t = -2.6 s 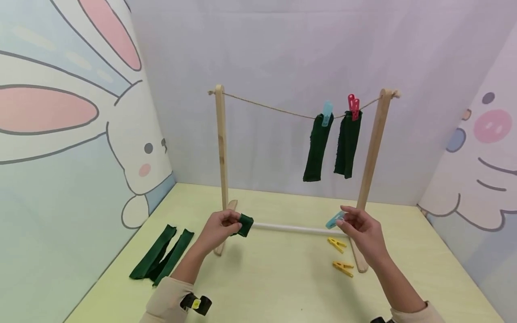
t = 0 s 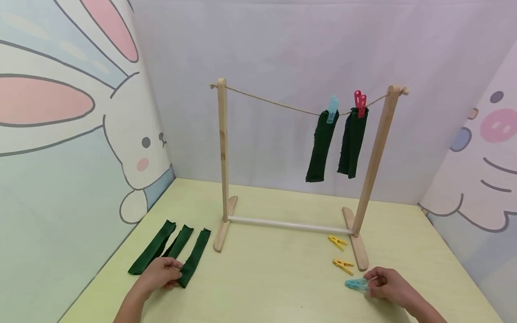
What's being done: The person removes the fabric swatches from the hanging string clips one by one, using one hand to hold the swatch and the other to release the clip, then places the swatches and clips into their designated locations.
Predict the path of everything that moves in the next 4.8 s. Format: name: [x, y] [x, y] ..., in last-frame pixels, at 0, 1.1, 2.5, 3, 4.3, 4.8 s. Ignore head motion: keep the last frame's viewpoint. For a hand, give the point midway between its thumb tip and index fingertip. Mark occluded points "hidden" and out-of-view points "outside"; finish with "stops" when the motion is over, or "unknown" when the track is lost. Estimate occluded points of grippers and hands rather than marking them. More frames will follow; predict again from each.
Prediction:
left hand: [179, 276] [186, 257] [224, 222] [235, 210] [281, 187] unknown
right hand: [371, 291] [385, 266] [387, 202] [380, 176] [354, 114] unknown

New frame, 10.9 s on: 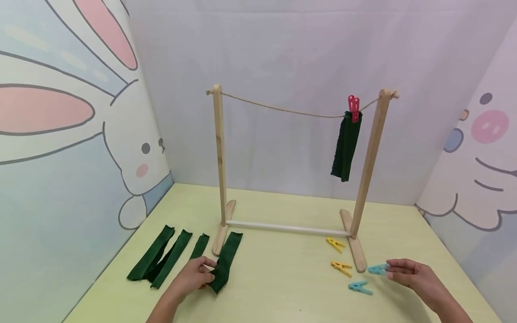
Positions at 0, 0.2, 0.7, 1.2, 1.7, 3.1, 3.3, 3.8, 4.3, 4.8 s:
left hand: [214, 277] [214, 284] [208, 286] [209, 279] [211, 261] [243, 231] [248, 227] [257, 218] [269, 210] [289, 197]
right hand: [393, 273] [395, 274] [395, 279] [394, 279] [400, 267] [401, 228] [399, 217] [390, 197] [385, 173] [383, 155]

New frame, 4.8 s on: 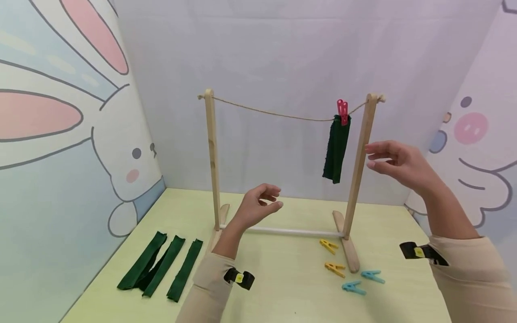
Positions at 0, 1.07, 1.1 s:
left hand: [281, 199] [322, 174] unknown
right hand: [371, 157] [371, 125] unknown

